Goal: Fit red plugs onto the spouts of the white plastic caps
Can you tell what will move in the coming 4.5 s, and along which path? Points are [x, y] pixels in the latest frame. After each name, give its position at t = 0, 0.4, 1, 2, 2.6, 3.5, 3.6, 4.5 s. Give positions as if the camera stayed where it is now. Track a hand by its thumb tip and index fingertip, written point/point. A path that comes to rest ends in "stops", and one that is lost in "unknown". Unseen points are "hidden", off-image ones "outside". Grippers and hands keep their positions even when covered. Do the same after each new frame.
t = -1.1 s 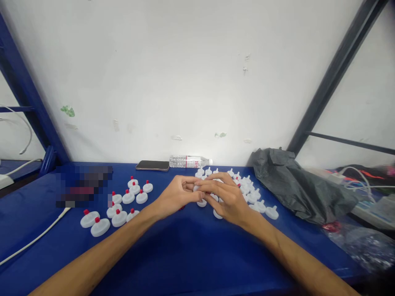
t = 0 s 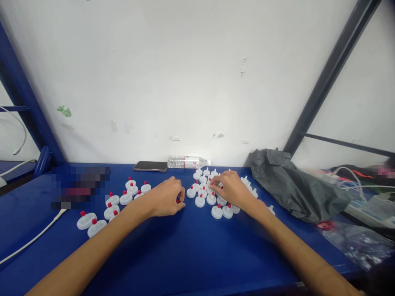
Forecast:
white plastic spout cap: [200, 201] [200, 201] [200, 201] [200, 201] [200, 201] [231, 237] [231, 238] [233, 226]
white plastic spout cap: hidden [206, 184] [199, 188] [198, 186] [196, 186] [209, 181] [208, 182] hidden
left hand: [185, 204]/[182, 205] [184, 196]/[186, 199] [196, 178]/[198, 181] [204, 192]/[204, 180] [204, 186]/[204, 194] [224, 247]/[227, 241] [219, 234]/[219, 233] [220, 239]/[228, 239]
right hand: [209, 186]/[211, 187] [207, 186]/[205, 191] [199, 195]/[195, 191] [203, 192]/[201, 194] [204, 189]/[200, 185] [210, 178]/[208, 179] [210, 180]/[206, 181] [210, 183]/[201, 183]

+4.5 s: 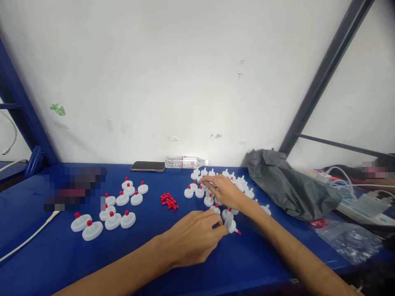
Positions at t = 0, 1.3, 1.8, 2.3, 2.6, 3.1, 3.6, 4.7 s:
white plastic spout cap: [230, 225] [202, 205] stops
white plastic spout cap: hidden hidden hidden [243, 184] [247, 173] [204, 179] [202, 184] [197, 188]
left hand: [218, 239]/[225, 238] [200, 210]/[212, 197] [179, 189]/[181, 194] [177, 200]/[175, 203] [182, 193]/[180, 196] [192, 181]/[194, 180] [195, 182]/[200, 183] [206, 194]/[207, 179]
right hand: [207, 183]/[198, 183] [245, 172]/[246, 174] [242, 182]/[244, 183] [245, 190]/[245, 185] [245, 173]/[248, 171] [204, 184]/[202, 174] [201, 190]/[199, 179] [200, 192]/[194, 184]

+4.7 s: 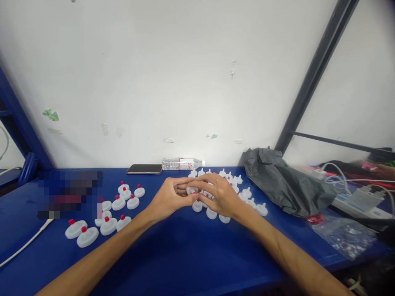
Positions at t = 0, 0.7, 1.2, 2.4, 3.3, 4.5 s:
white plastic spout cap: [193, 190] [234, 171] hidden hidden hidden hidden
white plastic spout cap: hidden hidden hidden [240, 167] [208, 174] [192, 186]
left hand: [200, 195]/[202, 181] [181, 197]/[173, 202] [174, 191]/[172, 198] [170, 198]/[168, 203] [183, 181]/[185, 182] [198, 188]/[198, 178]
right hand: [195, 194]/[189, 186] [233, 167]/[235, 168] [239, 180]/[245, 182] [237, 166]/[239, 167] [214, 172]/[203, 168] [198, 190]/[190, 184]

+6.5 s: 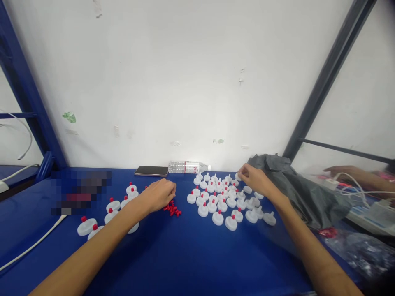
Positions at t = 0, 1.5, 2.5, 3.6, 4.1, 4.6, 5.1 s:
white plastic spout cap: [239, 176] [201, 193] [241, 176] hidden hidden hidden hidden
white plastic spout cap: hidden hidden hidden [233, 170] [204, 192] [202, 192] [201, 193]
left hand: [173, 195]/[172, 199] [205, 195]/[210, 188] [183, 211]/[178, 211] [192, 189]/[194, 188] [196, 192]/[201, 190] [201, 190]/[204, 180] [207, 196]/[210, 195]
right hand: [240, 174]/[238, 175] [201, 196]/[198, 192] [241, 172]/[239, 172] [230, 171]/[229, 168] [202, 199]/[201, 193] [204, 196]/[204, 197] [202, 197]/[198, 191]

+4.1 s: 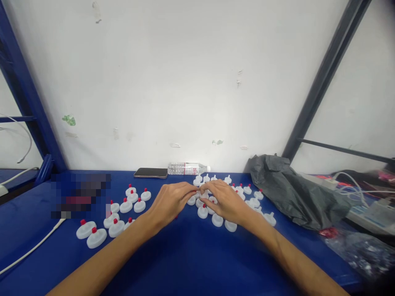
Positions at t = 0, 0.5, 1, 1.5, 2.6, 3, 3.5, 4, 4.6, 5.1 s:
white plastic spout cap: [204, 193] [201, 193] [200, 194] [235, 175] hidden hidden hidden hidden hidden hidden
white plastic spout cap: hidden hidden hidden hidden [219, 174] [202, 192] [198, 194] [203, 185] [237, 179] hidden
left hand: [195, 194]/[200, 192] [200, 191]/[203, 181] [206, 197]/[209, 196] [180, 217]/[179, 214] [192, 186]/[195, 186] [196, 188]/[199, 190] [200, 191]/[206, 186] [201, 193]/[202, 191] [178, 211]/[175, 215] [177, 211]/[174, 214]
right hand: [202, 200]/[200, 194] [203, 198]/[203, 198] [201, 199]/[198, 193] [235, 170]/[234, 172] [218, 178]/[215, 173] [202, 198]/[198, 190] [202, 199]/[199, 195] [210, 186]/[205, 179] [239, 175]/[237, 176] [239, 174]/[238, 176]

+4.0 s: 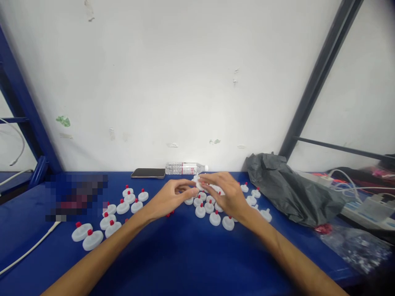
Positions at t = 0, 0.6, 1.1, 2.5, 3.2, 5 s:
white plastic spout cap: [200, 185] [234, 178] hidden hidden hidden hidden
left hand: [197, 193]/[199, 190] [175, 211]/[173, 215] [174, 211]/[172, 215] [192, 188]/[194, 190] [193, 186]/[194, 186] unknown
right hand: [206, 186]/[201, 179] [236, 174]/[234, 175] [236, 173]/[235, 175] [197, 199]/[193, 191] [197, 199]/[194, 197] [223, 176]/[220, 177]

